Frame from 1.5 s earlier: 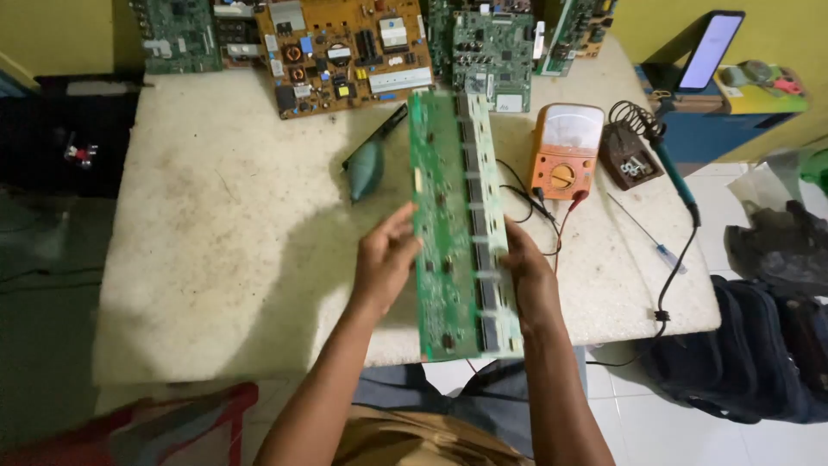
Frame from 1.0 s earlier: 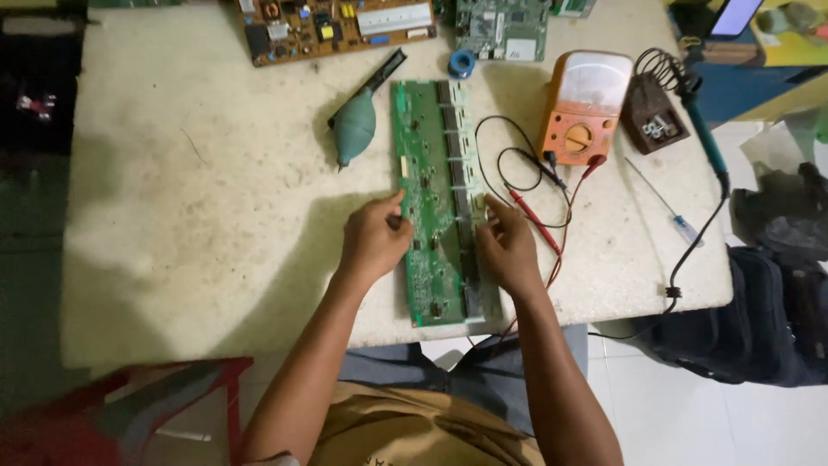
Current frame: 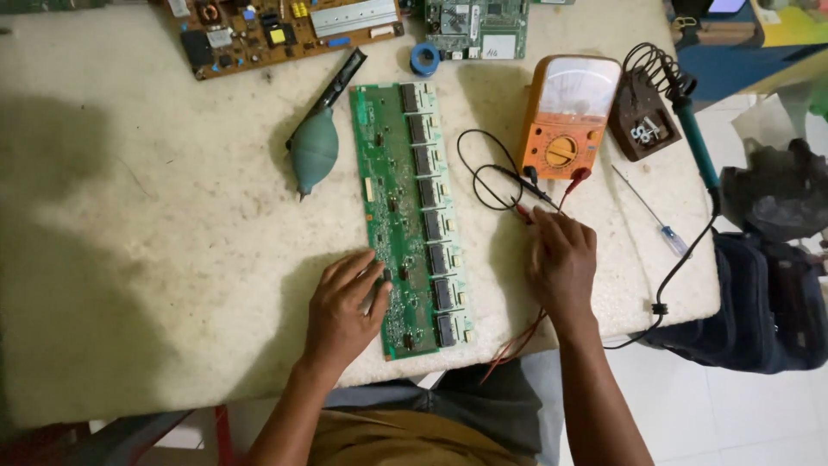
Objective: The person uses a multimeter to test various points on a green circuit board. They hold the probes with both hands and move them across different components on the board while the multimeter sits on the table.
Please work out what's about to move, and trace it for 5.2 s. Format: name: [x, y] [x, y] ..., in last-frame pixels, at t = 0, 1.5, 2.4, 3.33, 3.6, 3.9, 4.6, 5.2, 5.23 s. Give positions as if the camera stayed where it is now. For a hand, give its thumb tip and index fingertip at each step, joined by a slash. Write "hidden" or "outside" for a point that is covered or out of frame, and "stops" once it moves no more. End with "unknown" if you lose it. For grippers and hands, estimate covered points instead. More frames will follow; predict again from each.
red multimeter probe: [525, 214] [524, 216] [533, 227] [580, 292] [559, 282] [471, 229] [431, 302] stops
black multimeter probe: [536, 192] [536, 192] [487, 176] [364, 193] [352, 172] [392, 221] [308, 121] [321, 125] [321, 125]
left hand: [388, 282]/[384, 266] [391, 267]/[391, 246] [498, 188]/[500, 186] [382, 171]/[399, 170] [348, 173]/[370, 168] [424, 231]/[428, 240] [315, 124]/[332, 114] [326, 114]/[346, 100] [320, 119]/[344, 97]
right hand: [535, 229]/[531, 212] [535, 218]/[541, 193] [541, 255]/[547, 226] [589, 313]/[582, 286] [544, 313]/[544, 276] [432, 255]/[450, 240] [413, 325]/[411, 308] [417, 316]/[413, 294] [418, 315]/[413, 293]

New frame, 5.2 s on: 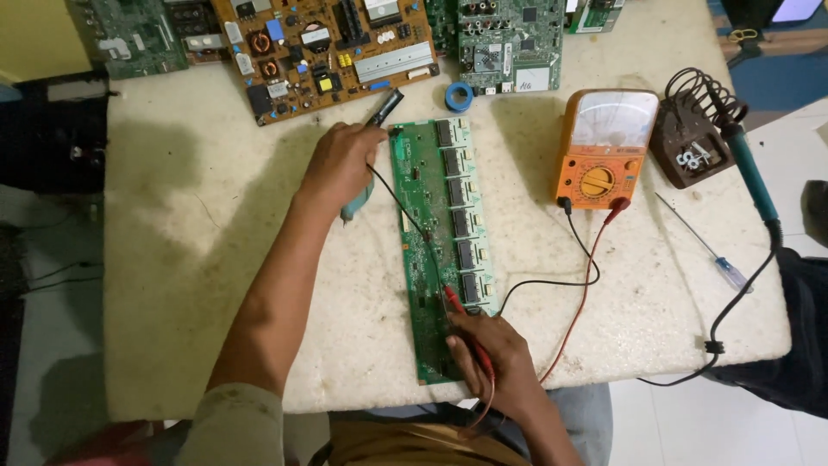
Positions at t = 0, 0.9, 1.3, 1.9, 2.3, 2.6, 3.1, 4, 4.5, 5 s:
red multimeter probe: [467, 330] [488, 321] [488, 321] [487, 320] [489, 319] [504, 276] [491, 200] [494, 216] [493, 219] [495, 224]
black multimeter probe: [366, 158] [356, 132] [357, 128] [368, 125] [367, 124] [371, 127] stops
left hand: [364, 155]/[386, 134] [370, 123]/[373, 118] [369, 122]/[371, 121] [374, 129]/[378, 122] [367, 130]/[374, 126] stops
right hand: [451, 342]/[447, 320] [480, 323]/[475, 302] [480, 322]/[474, 300] [479, 321]/[473, 300] [482, 320]/[475, 298] [498, 271]/[499, 255] [483, 197]/[482, 187] [488, 211]/[488, 205] [484, 214]/[482, 206] [488, 219]/[487, 212]

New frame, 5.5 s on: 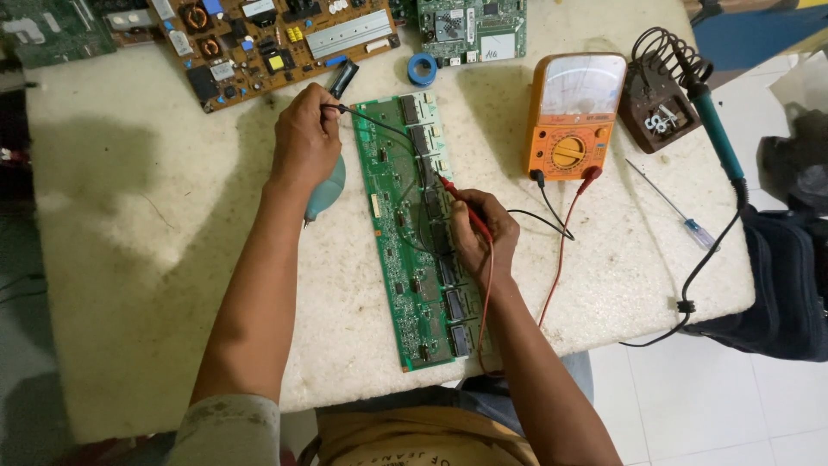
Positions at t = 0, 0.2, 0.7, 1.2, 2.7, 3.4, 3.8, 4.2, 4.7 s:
red multimeter probe: [466, 207] [464, 207] [465, 208] [485, 247] [444, 241] [446, 243] [459, 260] [473, 307] [469, 306]
right hand: [457, 202]/[452, 197] [456, 205]/[452, 198] [456, 205]/[452, 198] [477, 264]/[471, 252] [436, 238]/[437, 234] [435, 238]/[438, 237] [448, 257]/[449, 251] [462, 303]/[462, 299] [460, 300]/[461, 298]

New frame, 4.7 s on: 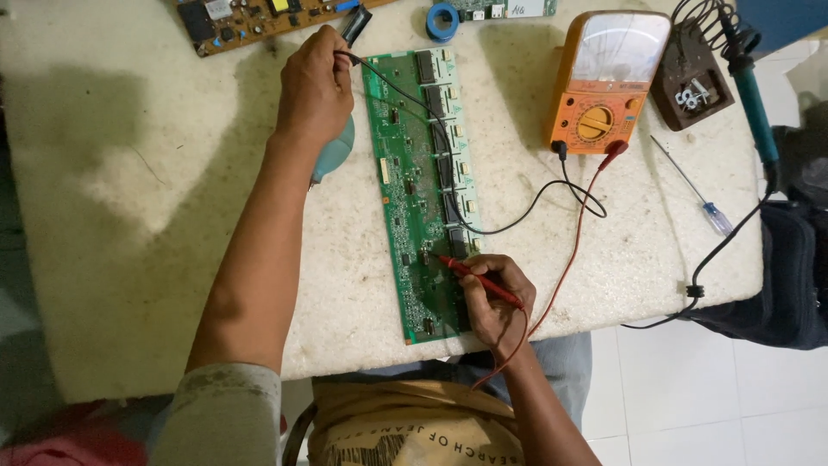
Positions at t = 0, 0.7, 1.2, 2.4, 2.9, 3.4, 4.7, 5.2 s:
red multimeter probe: [481, 280] [481, 279] [482, 280] [498, 344] [493, 343] [493, 343] stops
right hand: [472, 273]/[473, 271] [473, 273]/[474, 272] [473, 274]/[475, 272] [479, 338]/[481, 335] [473, 335]/[474, 334] [473, 334]/[474, 334] [479, 338]/[476, 333] [479, 330]/[482, 330]

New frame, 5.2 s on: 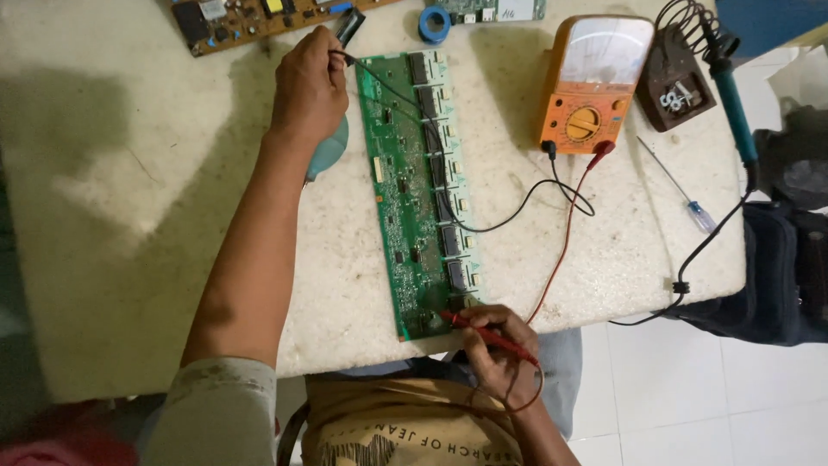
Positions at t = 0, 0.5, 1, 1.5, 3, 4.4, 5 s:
red multimeter probe: [489, 335] [474, 279] [471, 279] [471, 280] [460, 240] [453, 205] [444, 170]
right hand: [469, 327]/[473, 326] [460, 271]/[464, 267] [459, 270]/[460, 268] [459, 271]/[460, 267] [448, 232]/[451, 228] [442, 200]/[446, 193] [430, 165]/[434, 157]

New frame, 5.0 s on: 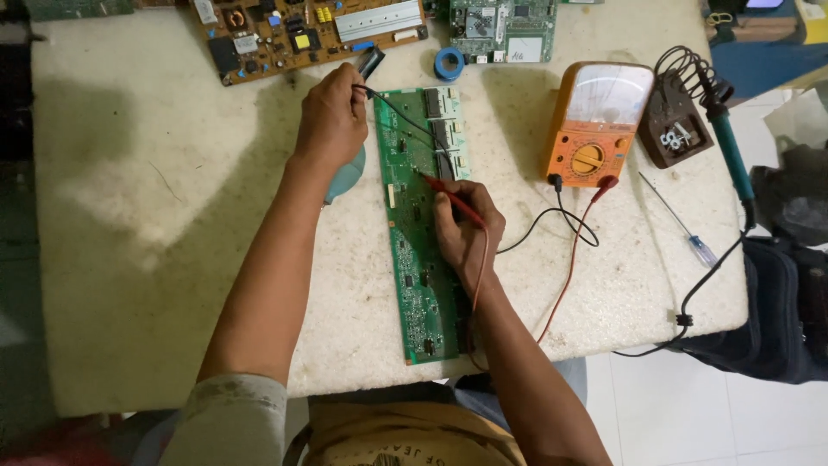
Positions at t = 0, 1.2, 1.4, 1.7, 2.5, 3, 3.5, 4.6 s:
red multimeter probe: [455, 201] [451, 170] [452, 166] [449, 167] [448, 142] [443, 137] stops
right hand: [442, 195]/[446, 188] [439, 165]/[442, 157] [441, 160]/[443, 153] [438, 160]/[440, 151] [432, 136]/[438, 127] [429, 130]/[433, 120] [425, 132]/[430, 123] [427, 138]/[431, 128]

